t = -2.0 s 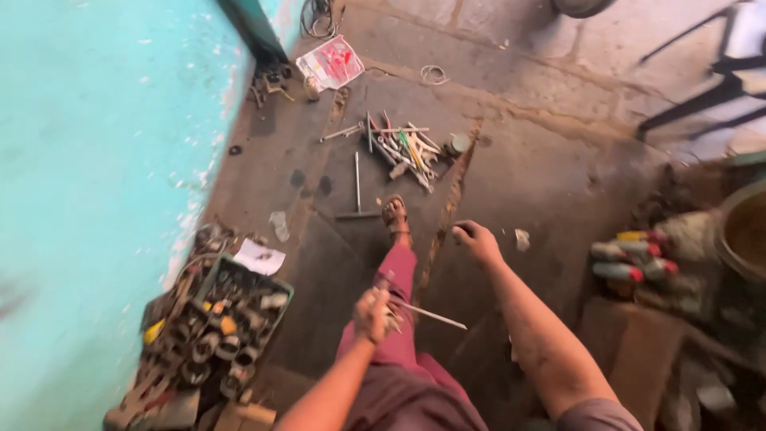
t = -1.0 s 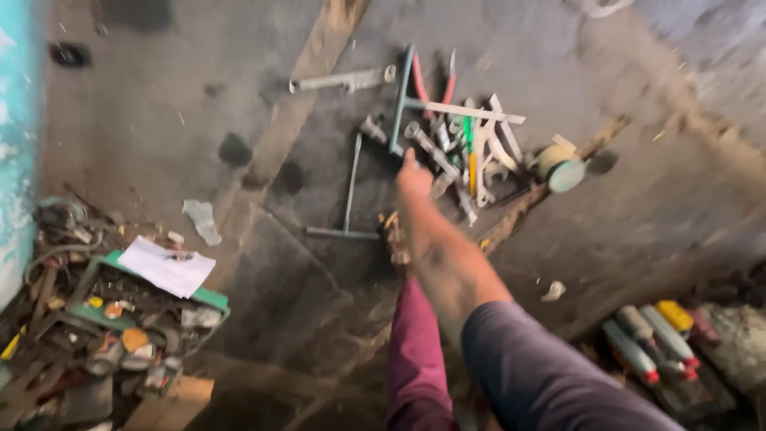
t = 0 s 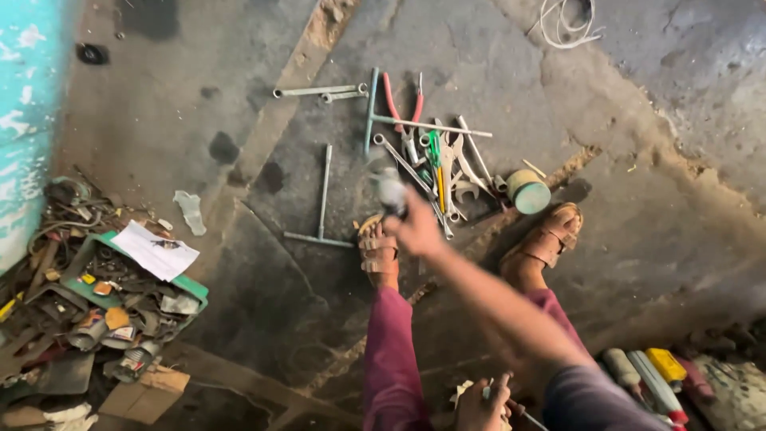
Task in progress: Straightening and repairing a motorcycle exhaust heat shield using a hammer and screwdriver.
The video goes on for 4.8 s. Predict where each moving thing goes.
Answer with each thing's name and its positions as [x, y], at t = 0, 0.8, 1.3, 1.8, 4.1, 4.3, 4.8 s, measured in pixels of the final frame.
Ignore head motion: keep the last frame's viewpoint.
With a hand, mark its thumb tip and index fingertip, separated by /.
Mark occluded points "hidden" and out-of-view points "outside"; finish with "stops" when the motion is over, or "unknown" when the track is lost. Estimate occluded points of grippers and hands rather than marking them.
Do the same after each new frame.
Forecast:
small sledge hammer with black handle: [391, 195] [695, 296] outside hidden hidden hidden hidden
red T-handle hex driver: [515, 408] [543, 422] hidden hidden hidden hidden hidden
crumpled white rag: [463, 393] [472, 412] [699, 81] hidden hidden hidden hidden
left hand: [504, 398]/[508, 401] [493, 381]/[470, 351] unknown
right hand: [387, 211]/[398, 188] [696, 313]/[711, 290] unknown

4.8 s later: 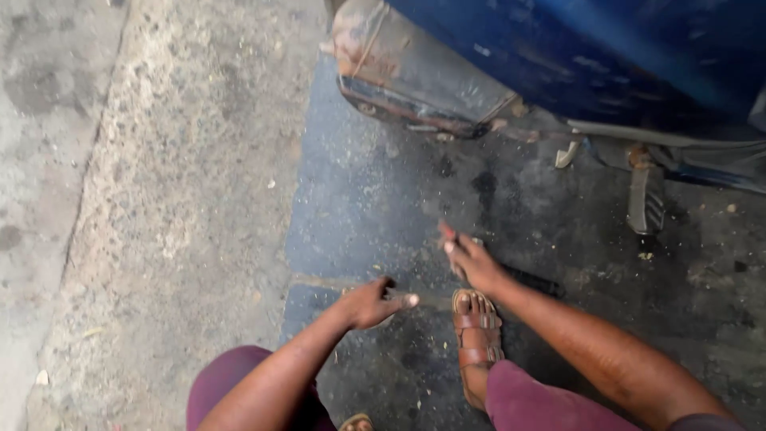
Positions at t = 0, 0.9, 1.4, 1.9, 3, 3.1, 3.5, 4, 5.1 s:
red T-handle hex driver: [449, 237] [436, 169] [438, 169] [432, 161] stops
crumpled white rag: [365, 311] [372, 302] [390, 297] stops
left hand: [413, 291]/[393, 278] [384, 295]/[366, 276] [423, 219]/[401, 207] [438, 162]/[421, 167] [438, 162]/[421, 166] [436, 164]/[420, 166] [436, 164]/[420, 167] [443, 160]/[423, 166] [446, 161]/[426, 166]
right hand: [443, 247]/[433, 237] [442, 187]/[443, 180] [436, 188]/[434, 180] [416, 190]/[422, 173] [429, 194]/[428, 171] [429, 194]/[427, 172] [426, 193]/[426, 174] [429, 195]/[427, 190] [427, 193]/[424, 179]

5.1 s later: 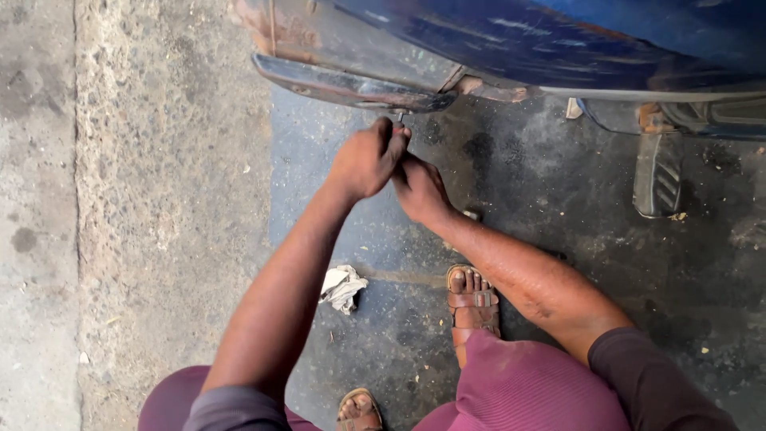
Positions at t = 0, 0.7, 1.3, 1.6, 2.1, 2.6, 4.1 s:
small sledge hammer with black handle: [476, 220] [472, 239] [429, 234] [422, 228] [419, 243] [428, 222] [427, 258]
red T-handle hex driver: [400, 134] [391, 156] stops
left hand: [405, 133]/[387, 139] [408, 131]/[391, 152] [410, 133]/[391, 155] [409, 132]/[394, 153] [409, 130]/[392, 153] [409, 129]/[389, 154] [411, 126]/[396, 152]
right hand: [396, 168]/[393, 152] [471, 250]/[478, 228] [418, 236]/[419, 207] [409, 240]/[410, 209] [411, 245]/[408, 214] [416, 241]/[413, 209] [420, 254]/[415, 218]

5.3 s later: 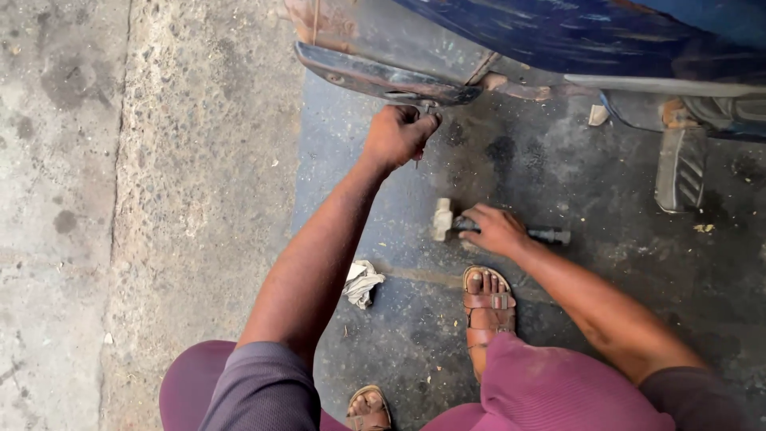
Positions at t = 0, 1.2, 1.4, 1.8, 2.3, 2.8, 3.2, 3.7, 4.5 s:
small sledge hammer with black handle: [479, 226] [525, 231] stops
red T-handle hex driver: [420, 147] [420, 139] [416, 136] [427, 144] [427, 138] [408, 173] [413, 182] stops
left hand: [437, 117]/[419, 143] [429, 126]/[413, 137] [427, 127]/[410, 142] [423, 122]/[418, 143] [408, 116]/[422, 133] [415, 228]/[410, 203] [417, 248]/[412, 223] [421, 242]/[414, 216] [379, 225]/[407, 243]
right hand: [456, 234]/[458, 211] [422, 166]/[425, 174] [418, 157]/[412, 166] [429, 156]/[430, 166] [433, 146]/[445, 139] [430, 167]/[421, 154] [417, 171]/[410, 156] [416, 164]/[408, 150] [413, 164]/[396, 156]

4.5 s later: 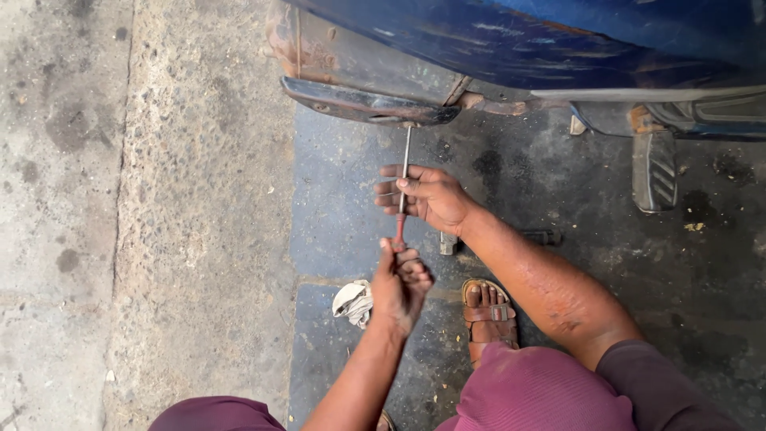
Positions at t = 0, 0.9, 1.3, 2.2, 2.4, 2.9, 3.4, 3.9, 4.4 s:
red T-handle hex driver: [403, 192] [402, 195] [403, 194] [407, 194] [405, 196] [403, 197] [401, 196] [401, 197] [412, 209]
left hand: [372, 241]/[400, 257] [380, 253]/[413, 275] [380, 246]/[408, 260] [417, 163]/[410, 171] [414, 159]/[411, 168] [412, 160]/[407, 168] [411, 160]/[407, 165] [407, 160]/[407, 162] [411, 129]/[416, 138]
right hand: [400, 180]/[383, 174] [399, 176]/[391, 178] [404, 182]/[389, 183] [402, 216]/[389, 213] [406, 221]/[385, 210] [402, 217]/[383, 211] [399, 217]/[385, 210] [403, 214]/[390, 209] [406, 235]/[404, 229]

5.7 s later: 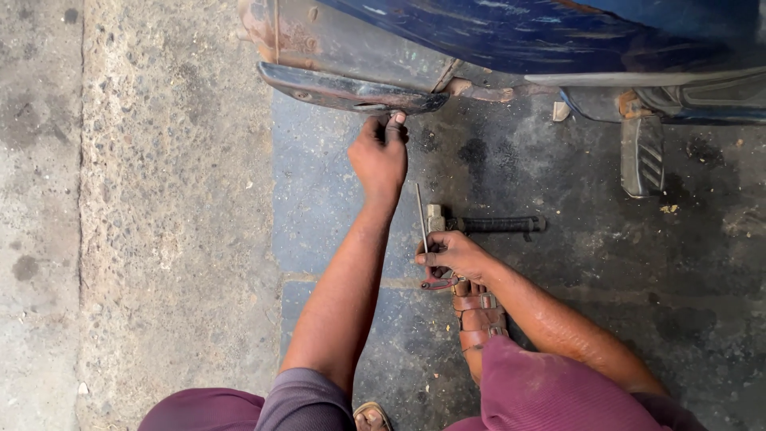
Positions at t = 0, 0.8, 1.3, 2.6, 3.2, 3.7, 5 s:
red T-handle hex driver: [425, 239] [428, 243] [433, 235] [301, 151] [291, 144] [284, 160] [287, 168]
small heat shield bolt: [397, 115] [397, 115] [375, 213] hidden hidden hidden hidden
left hand: [398, 113]/[391, 119] [402, 119]/[400, 124] [388, 206]/[379, 204] [304, 144]/[297, 122] [290, 136]/[286, 116] [288, 161]/[282, 193] [225, 199]/[270, 186]
right hand: [419, 260]/[419, 257] [422, 263]/[423, 261] [425, 251]/[425, 249] [324, 226]/[310, 188] [304, 234]/[301, 222] [292, 232]/[300, 235] [289, 183]/[276, 185]

